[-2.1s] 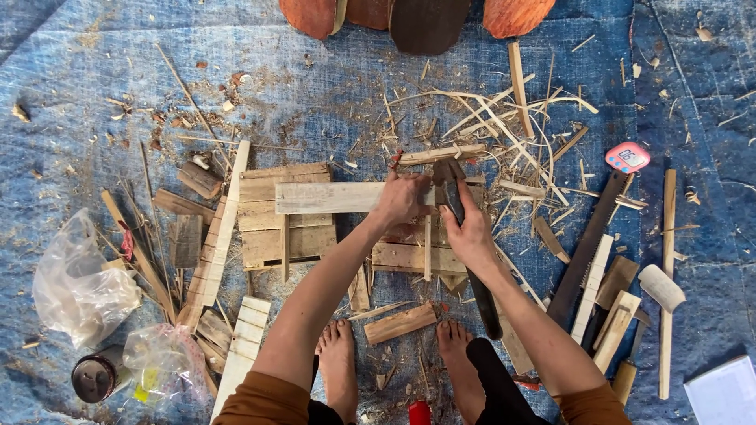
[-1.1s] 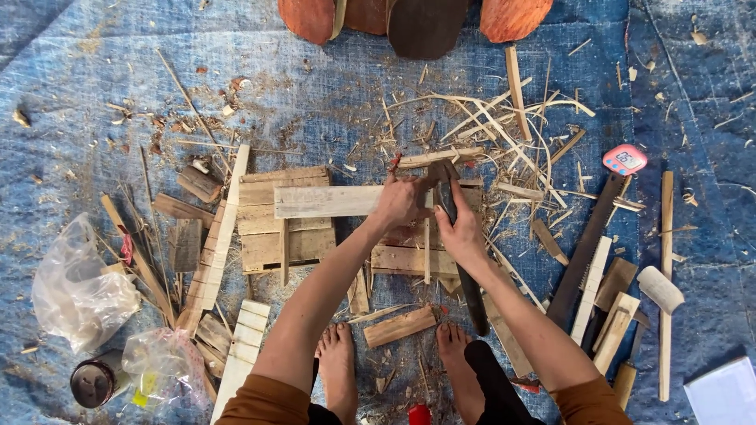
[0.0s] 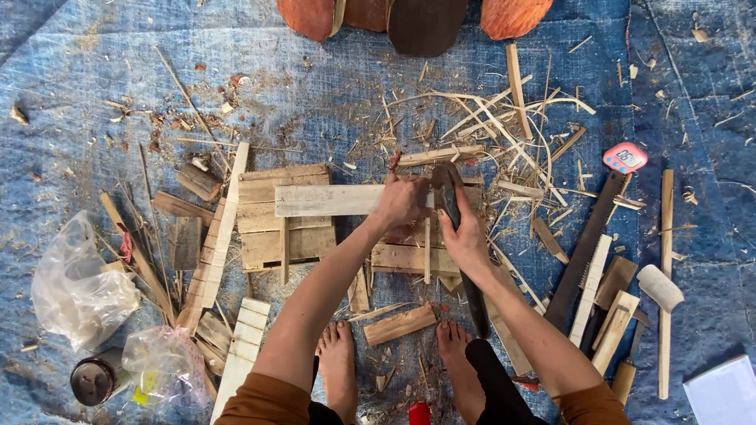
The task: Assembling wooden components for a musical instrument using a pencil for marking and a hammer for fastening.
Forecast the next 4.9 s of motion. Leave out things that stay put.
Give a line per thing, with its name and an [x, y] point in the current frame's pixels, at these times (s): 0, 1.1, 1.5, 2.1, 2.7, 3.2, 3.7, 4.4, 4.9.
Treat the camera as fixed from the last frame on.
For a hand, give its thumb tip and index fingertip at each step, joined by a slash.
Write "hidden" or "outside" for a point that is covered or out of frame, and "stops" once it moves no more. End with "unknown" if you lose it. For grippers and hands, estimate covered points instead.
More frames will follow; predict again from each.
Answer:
claw hammer with black handle: [462, 246] [466, 244] [465, 246] [466, 247] [462, 246] [463, 249] [464, 252] [491, 280] [512, 289]
long pale plank with attached side piece: [353, 199] [354, 201] [354, 201] [354, 200] [354, 200] [353, 201] [355, 202] [352, 200] [337, 186]
left hand: [436, 218]/[426, 189] [431, 217]/[425, 191] [434, 220]/[424, 189] [437, 217]/[426, 188] [436, 220]/[424, 194] [437, 222]/[428, 193] [434, 220]/[425, 193] [432, 211]/[431, 180] [406, 163]/[408, 164]
right hand: [441, 212]/[456, 183] [443, 203]/[456, 174] [441, 204]/[452, 177] [439, 210]/[449, 180] [440, 211]/[455, 181] [441, 214]/[454, 187] [441, 215]/[453, 187] [474, 248]/[488, 217] [496, 267]/[505, 243]

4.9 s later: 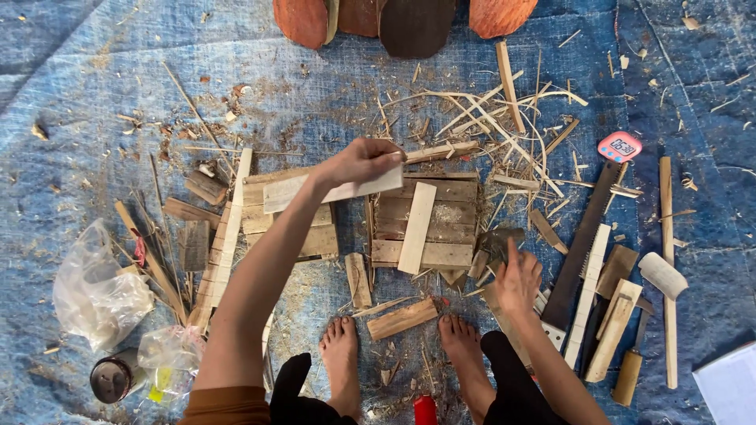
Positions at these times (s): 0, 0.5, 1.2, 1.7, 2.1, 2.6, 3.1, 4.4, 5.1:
long pale plank with attached side piece: [334, 185] [336, 195] [336, 191] [332, 196] [333, 196] [337, 196] stops
short pale wooden slat: [417, 228] [416, 235] [426, 213] [429, 213] [422, 213] [422, 214] [421, 215] [411, 213] [411, 217]
left hand: [399, 160]/[403, 162] [357, 162]/[364, 161] [408, 185]/[409, 179] [401, 194]/[403, 184] [402, 192]/[404, 183] [407, 191]/[409, 183] [404, 188]/[408, 182] [408, 186]/[413, 181] [408, 191]/[414, 188]
right hand: [502, 263]/[509, 238] [416, 254]/[412, 231] [425, 240]/[435, 210] [429, 243]/[427, 209] [416, 247]/[422, 206] [414, 247]/[421, 207] [412, 249]/[420, 208] stops

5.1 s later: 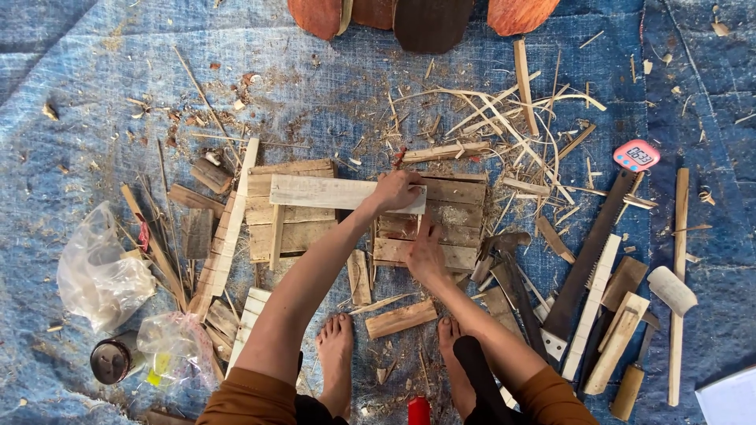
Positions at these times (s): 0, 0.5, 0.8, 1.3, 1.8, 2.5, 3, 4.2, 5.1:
long pale plank with attached side piece: [348, 195] [342, 191] [345, 191] [345, 192] [348, 192] [353, 194] [350, 188] [317, 193] [370, 191]
short pale wooden slat: [421, 218] [422, 209] [421, 212] [420, 212] [420, 216] [439, 224] [472, 172] [437, 227] [449, 244]
left hand: [419, 189]/[424, 186] [415, 196]/[420, 177] [418, 212]/[424, 178] [418, 213]/[426, 178] [412, 221]/[425, 165] [378, 213]/[394, 171] [366, 216]/[380, 159] [365, 185]/[392, 152] [388, 243]/[398, 169]
right hand: [415, 249]/[427, 207] [415, 248]/[428, 207] [415, 247]/[429, 206] [415, 247]/[428, 206] [417, 245]/[429, 206] [434, 255]/[448, 212] [454, 173]/[454, 147] [440, 246]/[452, 214] [466, 188]/[466, 178]

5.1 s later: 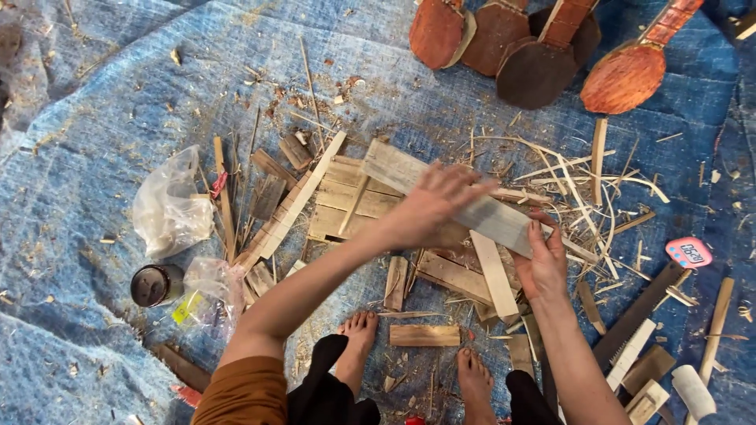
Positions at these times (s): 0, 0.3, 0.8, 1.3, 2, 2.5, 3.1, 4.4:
long pale plank with attached side piece: [455, 201] [466, 192] [453, 189] [461, 200] [453, 200] [437, 204] [427, 209] [426, 209]
left hand: [460, 248]/[501, 182] [380, 140]/[374, 127] [364, 148]/[372, 156] [367, 185]/[374, 138] [358, 179]/[364, 141] [374, 164]/[368, 165] [360, 174]/[363, 168] [368, 206]/[359, 175]
right hand: [537, 224]/[539, 215] [556, 217]/[554, 211] [565, 215]/[562, 197] [564, 222]/[575, 193] [551, 226]/[565, 197] [503, 233]/[507, 224] [486, 241]/[489, 235] [488, 235]/[492, 228]

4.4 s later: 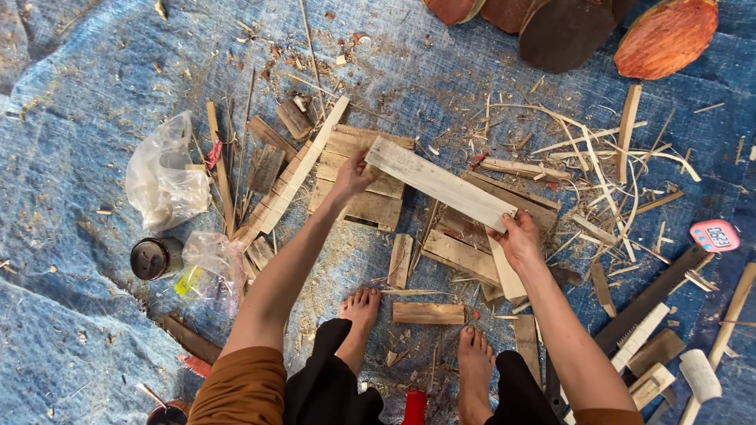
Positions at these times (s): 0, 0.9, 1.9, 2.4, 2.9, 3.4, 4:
short pale wooden slat: [506, 262] [505, 260] [502, 251] [495, 253] [491, 253] stops
left hand: [377, 180]/[368, 146] [484, 223]/[518, 191] [490, 230]/[509, 201] [492, 228]/[508, 202] [497, 215]/[504, 203] [503, 203]/[512, 202] [505, 203]/[510, 201]
right hand: [507, 214]/[511, 207] [502, 234]/[517, 231] [496, 242]/[516, 217] [490, 242]/[512, 215] [486, 244]/[508, 217] [488, 241]/[506, 217] [483, 242]/[501, 222]

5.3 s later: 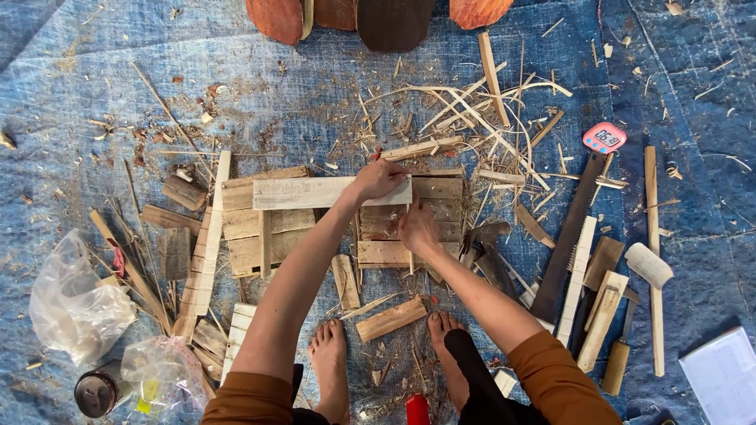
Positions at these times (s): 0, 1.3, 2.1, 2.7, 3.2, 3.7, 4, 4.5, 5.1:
long pale plank with attached side piece: [332, 192] [314, 185] [316, 185] [317, 185] [316, 185] [316, 185] [317, 184] [318, 185] [323, 191]
short pale wooden slat: [410, 230] [393, 215] [393, 213] [402, 209] [418, 209] [413, 220] stops
left hand: [401, 179]/[407, 175] [373, 164]/[381, 158] [375, 165]/[384, 159] [378, 166]/[385, 162] [374, 167]/[384, 162] [375, 167]/[383, 162] [375, 168]/[383, 162] [378, 169]/[387, 164] [389, 180]/[394, 175]
right hand: [403, 221]/[416, 190] [390, 210]/[400, 167] [392, 210]/[402, 168] [398, 211]/[414, 165] [414, 202]/[422, 165] [422, 194]/[420, 188] [425, 193]/[411, 186] [411, 206]/[409, 184] [401, 215]/[405, 185]

